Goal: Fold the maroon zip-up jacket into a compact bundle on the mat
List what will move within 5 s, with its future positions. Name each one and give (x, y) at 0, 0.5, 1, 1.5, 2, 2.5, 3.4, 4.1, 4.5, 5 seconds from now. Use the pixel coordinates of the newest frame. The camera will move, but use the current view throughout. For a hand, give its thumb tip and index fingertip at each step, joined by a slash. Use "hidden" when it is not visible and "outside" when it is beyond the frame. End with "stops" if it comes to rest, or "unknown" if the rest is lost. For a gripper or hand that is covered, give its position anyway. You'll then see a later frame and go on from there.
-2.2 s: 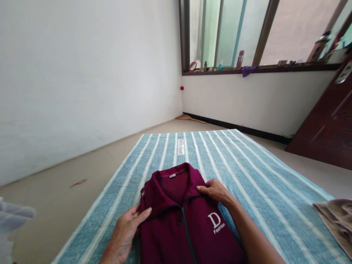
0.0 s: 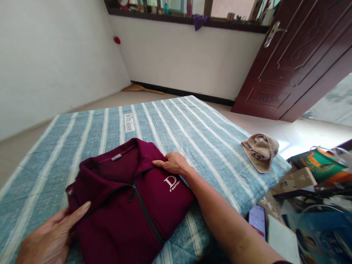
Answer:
maroon zip-up jacket: (137, 203) (136, 203) (138, 206) (138, 206) (134, 204) (119, 197) (114, 189) (111, 189) (113, 188) (117, 188)
left hand: (91, 208)/(85, 201) (91, 209)/(88, 201) (88, 210)/(84, 205) (76, 214)/(85, 204) (76, 216)/(81, 206) (56, 211)/(51, 213) (75, 188)/(79, 183) (74, 188)/(70, 189) (71, 187)/(76, 189) (62, 186)/(65, 191)
right hand: (150, 162)/(165, 167) (151, 163)/(166, 168) (152, 166)/(165, 172) (154, 168)/(166, 174) (153, 168)/(166, 175) (128, 160)/(137, 164) (83, 194)/(87, 184) (81, 189)/(80, 193) (87, 189)/(76, 192) (88, 189)/(77, 190)

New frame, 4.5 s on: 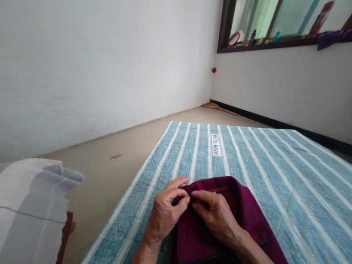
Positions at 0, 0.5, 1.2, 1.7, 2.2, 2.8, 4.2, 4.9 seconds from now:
maroon zip-up jacket: (224, 233) (225, 232) (229, 232) (228, 229) (230, 230) (231, 230) (227, 227) (227, 226)
left hand: (188, 197)/(190, 201) (183, 192)/(184, 199) (194, 187)/(191, 180) (193, 184)/(192, 181) (197, 192)/(195, 186) (196, 188)/(197, 192) unknown
right hand: (194, 204)/(187, 202) (194, 205)/(187, 200) (197, 201)/(192, 209) (200, 195)/(194, 190) (200, 195)/(193, 189) (201, 196)/(193, 189) (199, 202)/(192, 198) (225, 183)/(218, 182)

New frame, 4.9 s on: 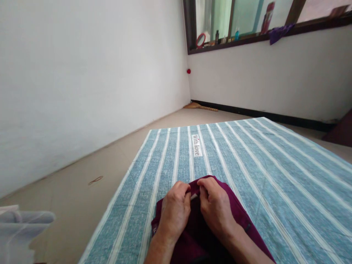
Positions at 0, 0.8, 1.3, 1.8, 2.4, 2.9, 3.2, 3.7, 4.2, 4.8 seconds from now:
maroon zip-up jacket: (207, 233) (207, 234) (208, 234) (208, 236) (210, 239) (211, 239) (211, 239) (211, 239) (213, 244) outside
left hand: (186, 191)/(194, 194) (191, 189)/(193, 196) (184, 185)/(188, 192) (99, 196)/(100, 199) (160, 209)/(164, 211) (165, 205)/(169, 213) (167, 204)/(169, 213) (143, 202)/(145, 211) (95, 231)/(96, 235) (152, 252)/(156, 242)
right hand: (203, 187)/(196, 189) (202, 189)/(196, 195) stops

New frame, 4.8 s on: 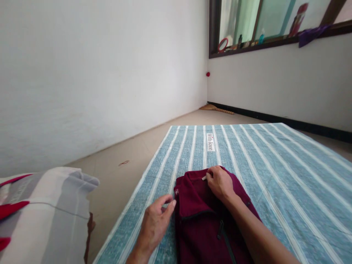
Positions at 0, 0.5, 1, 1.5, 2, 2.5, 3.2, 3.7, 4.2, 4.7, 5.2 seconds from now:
maroon zip-up jacket: (218, 224) (224, 233) (225, 232) (224, 229) (224, 229) (223, 228) (223, 229) (221, 224) stops
left hand: (175, 201)/(176, 198) (178, 206)/(177, 200) (185, 199)/(200, 193) (190, 192)/(194, 194) (196, 194)/(194, 194) (200, 186)/(196, 188) (195, 182)/(196, 181) (205, 201)/(201, 186) (228, 180)/(223, 187) (226, 185)/(226, 186) (228, 194)/(229, 188)
right hand: (209, 172)/(208, 177) (205, 214)/(205, 204) (212, 212)/(205, 209) (215, 209)/(209, 213) (211, 207)/(206, 207) (212, 208)/(203, 204) (217, 221)/(209, 215) (244, 204)/(233, 196) (240, 200)/(234, 198) (236, 203)/(230, 201) (236, 205)/(230, 203)

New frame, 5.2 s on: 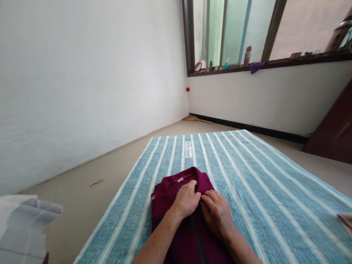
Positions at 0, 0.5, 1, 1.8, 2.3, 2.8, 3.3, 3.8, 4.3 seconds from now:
maroon zip-up jacket: (193, 219) (192, 218) (192, 217) (193, 220) (193, 223) (194, 225) (195, 232) stops
left hand: (199, 194)/(200, 188) (196, 198)/(198, 189) (191, 202)/(199, 200) (199, 201)/(204, 194) (177, 206)/(181, 197) (181, 206)/(186, 202) (176, 204)/(170, 192) (180, 206)/(173, 192) (151, 211)/(148, 207)
right hand: (204, 201)/(200, 201) (202, 180)/(195, 181) (197, 178)/(197, 176) (203, 187)/(196, 177) (205, 203)/(199, 199) (205, 209)/(199, 206) (205, 212)/(200, 206) (204, 212)/(200, 206) (211, 221)/(205, 214)

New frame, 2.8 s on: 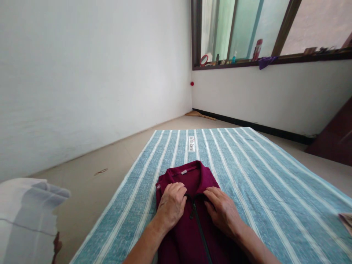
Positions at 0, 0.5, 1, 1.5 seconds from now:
left hand: (184, 196)/(188, 193) (179, 194)/(174, 183) (182, 195)/(176, 183) (155, 199)/(152, 195)
right hand: (207, 200)/(202, 197) (207, 202)/(202, 197) (206, 202)/(202, 196) (213, 211)/(208, 204)

